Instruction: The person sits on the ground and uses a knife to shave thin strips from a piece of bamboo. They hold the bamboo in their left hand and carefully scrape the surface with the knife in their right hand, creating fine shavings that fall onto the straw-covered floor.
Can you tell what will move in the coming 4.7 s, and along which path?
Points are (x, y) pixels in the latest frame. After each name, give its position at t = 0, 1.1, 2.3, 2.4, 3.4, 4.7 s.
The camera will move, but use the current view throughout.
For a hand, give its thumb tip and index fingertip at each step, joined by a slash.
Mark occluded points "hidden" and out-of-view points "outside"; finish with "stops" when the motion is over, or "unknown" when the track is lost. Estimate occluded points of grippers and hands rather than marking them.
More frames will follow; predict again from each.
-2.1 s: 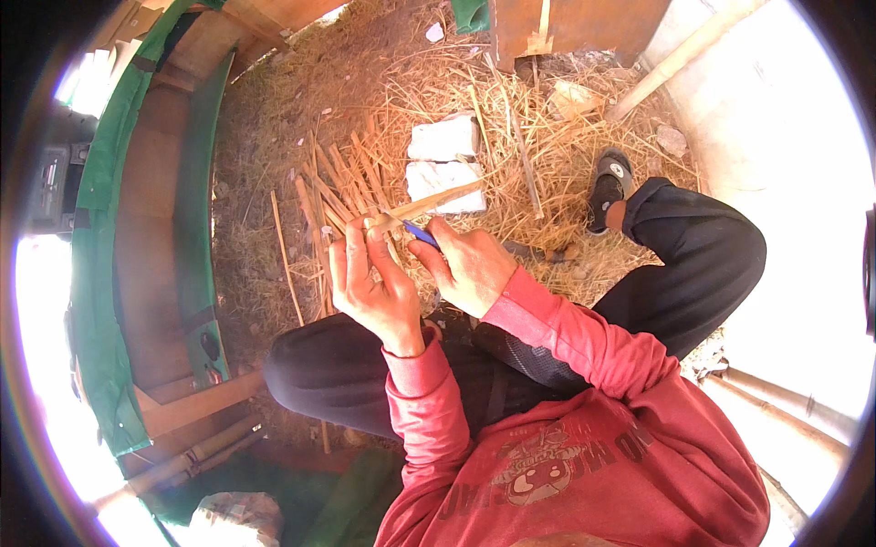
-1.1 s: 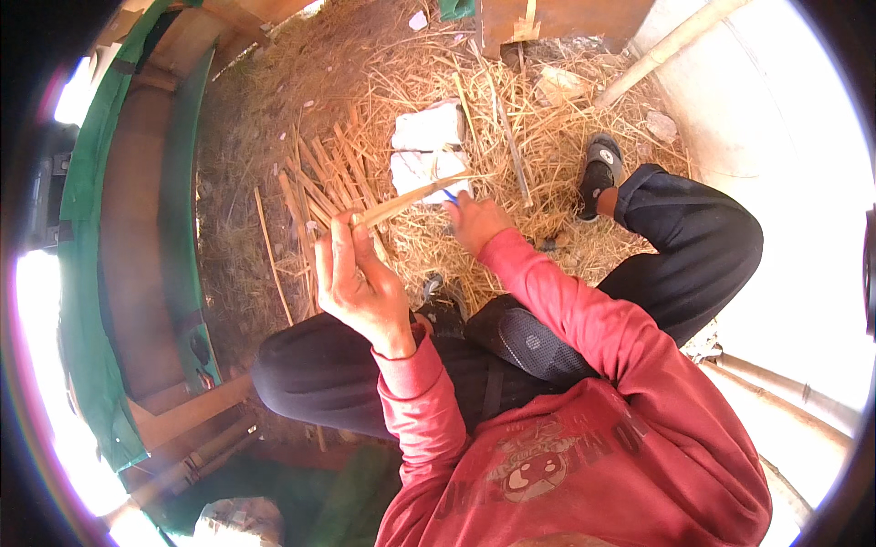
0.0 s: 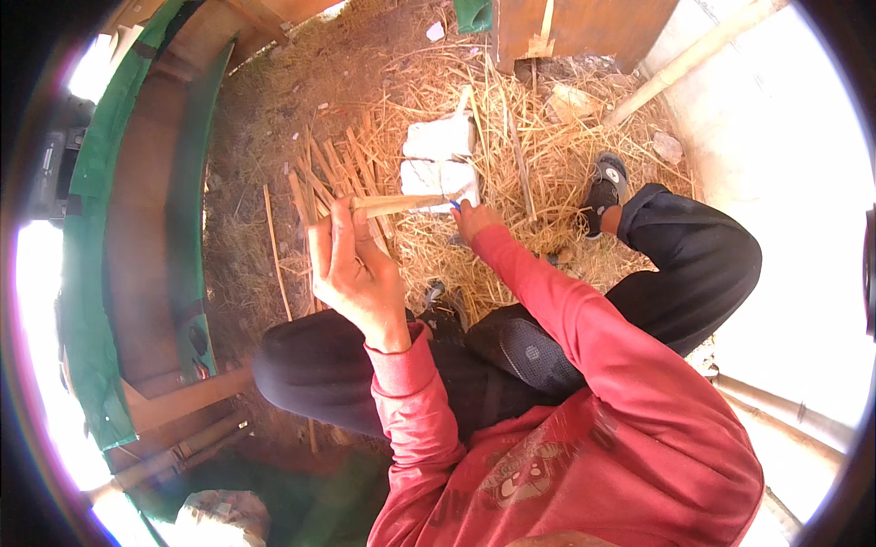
flat bamboo strip: (408, 202) (370, 222) (400, 212) (396, 213) (390, 214) (409, 192)
blue-handled knife: (453, 204) (390, 198) (414, 222) (408, 222) (420, 211) (464, 208)
left hand: (357, 215)/(348, 197) (346, 236)/(340, 219) (334, 235)/(325, 224) (331, 236)/(321, 226) (342, 234)/(336, 220) (366, 237)/(365, 221)
right hand: (452, 213)/(468, 214) (415, 208)/(422, 204) (409, 236)/(420, 223) (408, 234)/(420, 222) (425, 224)/(434, 213) (457, 213)/(465, 210)

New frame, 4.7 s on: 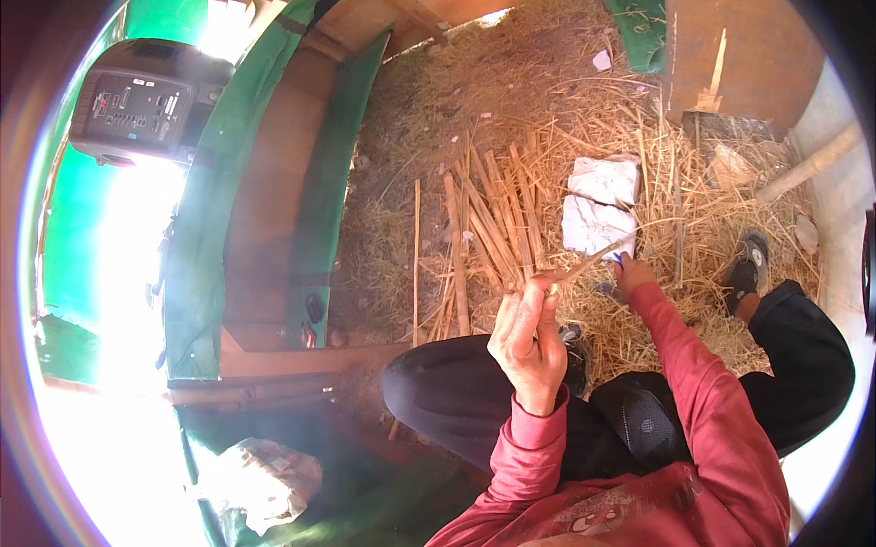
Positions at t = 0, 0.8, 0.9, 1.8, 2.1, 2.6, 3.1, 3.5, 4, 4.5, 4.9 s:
flat bamboo strip: (591, 260) (567, 266) (571, 265) (533, 285) (536, 284) (551, 283) (562, 274) (568, 266) (559, 270) (569, 278) (558, 275)
blue-handled knife: (616, 258) (622, 255) (610, 260) (572, 273) (574, 275) (588, 266) (607, 266) (608, 265) (607, 252) (580, 282) (562, 283)
left hand: (541, 294)/(544, 279) (503, 292)/(497, 280) (511, 290)/(503, 273) (530, 290)/(510, 277) (527, 288)/(508, 275) (527, 291)/(507, 276) (521, 291)/(501, 277) (512, 303)/(488, 291) (508, 297)/(485, 283) (518, 291)/(516, 277) (497, 289)/(487, 277)
right hand: (609, 262)/(616, 260) (616, 265)/(623, 268) (609, 267)/(613, 268) (565, 288)/(577, 279) (566, 287)/(575, 275) (586, 279)/(597, 274) (605, 274)/(616, 271) (607, 274)/(619, 274) (599, 262)/(606, 262) (579, 297)/(589, 294) (563, 300)/(572, 293)

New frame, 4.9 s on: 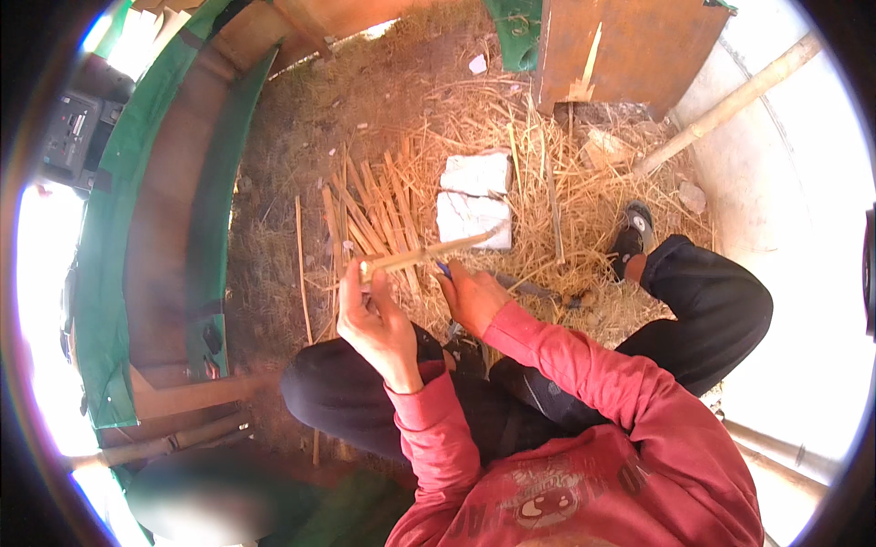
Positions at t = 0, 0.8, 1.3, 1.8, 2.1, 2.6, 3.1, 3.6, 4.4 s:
flat bamboo strip: (433, 250) (442, 248) (445, 245) (448, 241) (440, 248) (437, 251) (441, 256) (446, 252) (450, 249)
blue-handled knife: (441, 265) (467, 248) (480, 248) (483, 243) (482, 241) (483, 229) (458, 265) (459, 258) (464, 249)
left hand: (374, 272)/(363, 261) (388, 258)/(372, 245) (385, 266)/(368, 253) (394, 266)/(379, 251) (381, 276)/(360, 264) (386, 274)/(375, 259) (393, 274)/(394, 257) (397, 272)/(400, 255) (393, 266)/(388, 247)
right hand: (444, 281)/(452, 274) (469, 258)/(479, 250) (476, 253)/(486, 246) (485, 250)/(494, 246) (485, 247)/(491, 244) (481, 242)/(485, 243) (459, 277)/(468, 272) (461, 275)/(468, 268) (466, 263)/(476, 256)

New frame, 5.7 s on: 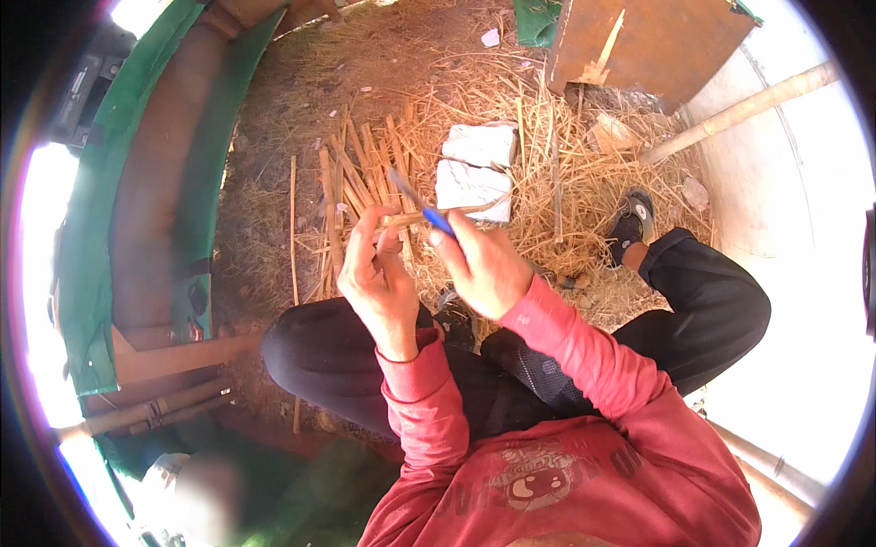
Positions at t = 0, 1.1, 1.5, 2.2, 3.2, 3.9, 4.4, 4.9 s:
flat bamboo strip: (416, 216) (435, 228) (430, 231) (422, 216) (451, 265) (486, 242) (476, 228) (473, 228)
blue-handled knife: (428, 213) (457, 234) (456, 222) (452, 208) (478, 225) (488, 244) (453, 260) (456, 255)
left hand: (385, 232)/(384, 211) (397, 233)/(392, 224) (408, 231)/(400, 220) (410, 212)/(406, 209) (443, 260)/(442, 258) (427, 274)/(431, 259) (406, 264)/(419, 252) (401, 258)/(410, 246)
right hand: (436, 240)/(445, 230) (458, 258)/(467, 247) (459, 246)/(468, 235) (462, 235)/(462, 218) (485, 244)/(482, 243) (487, 256)/(493, 257) (463, 275)/(472, 281) (464, 263)/(475, 265)

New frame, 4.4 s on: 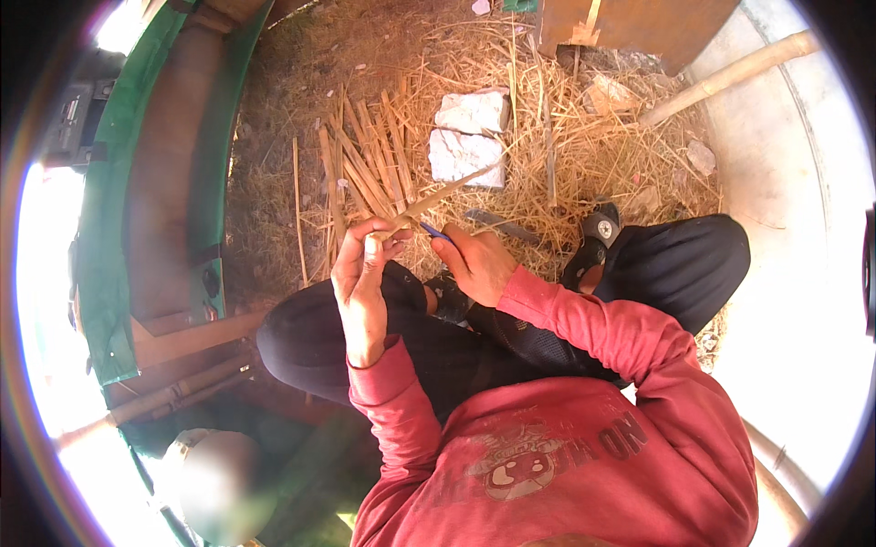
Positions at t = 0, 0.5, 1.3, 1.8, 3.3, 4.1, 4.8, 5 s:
flat bamboo strip: (438, 197) (435, 197) (426, 198) (432, 189) (423, 212) (429, 209) (417, 205) (423, 200)
blue-handled knife: (428, 228) (435, 223) (451, 193) (481, 184) (408, 229) (448, 205) (448, 192) (455, 186)
left hand: (370, 236)/(385, 224) (364, 231)/(376, 219) (342, 227)/(358, 216) (338, 230)/(356, 219) (352, 227)/(378, 232) (360, 219)/(381, 223) (350, 217)/(374, 218) (349, 218)/(370, 219)
right hand: (437, 243)/(450, 248) (442, 230)/(456, 232) (453, 203)/(464, 210) (481, 191)/(492, 199) (416, 241)/(426, 241) (439, 218)/(454, 224) (446, 203)/(460, 208) (452, 204)/(466, 209)

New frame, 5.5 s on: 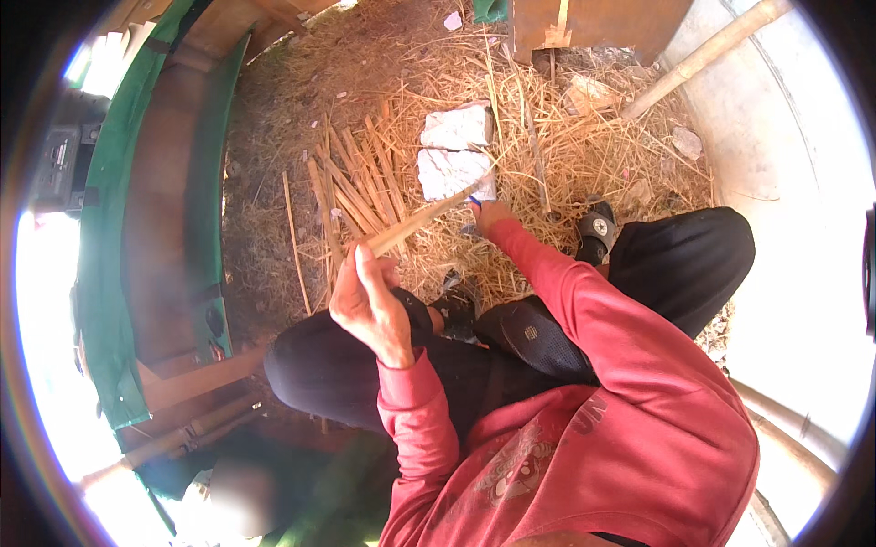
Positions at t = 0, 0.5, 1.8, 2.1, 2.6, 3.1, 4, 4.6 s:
flat bamboo strip: (422, 219) (397, 230) (406, 235) (408, 230) (417, 220) (401, 228) stops
blue-handled knife: (472, 200) (459, 191) (420, 216) (435, 207) (471, 197) (476, 183) (426, 233) (441, 222)
left hand: (357, 251)/(373, 246) (332, 267)/(346, 253) (345, 254)/(362, 241) (346, 249)/(363, 239) (346, 258)/(361, 245) (330, 256)/(348, 248) (351, 257)/(366, 245) (351, 257)/(366, 246)
right hand: (468, 206)/(483, 215) (456, 191)/(463, 202) (430, 229)/(443, 228) (444, 214)/(456, 222) (467, 202)/(483, 209) (472, 189)/(485, 195) (429, 246)/(442, 245) (439, 235)/(453, 235)

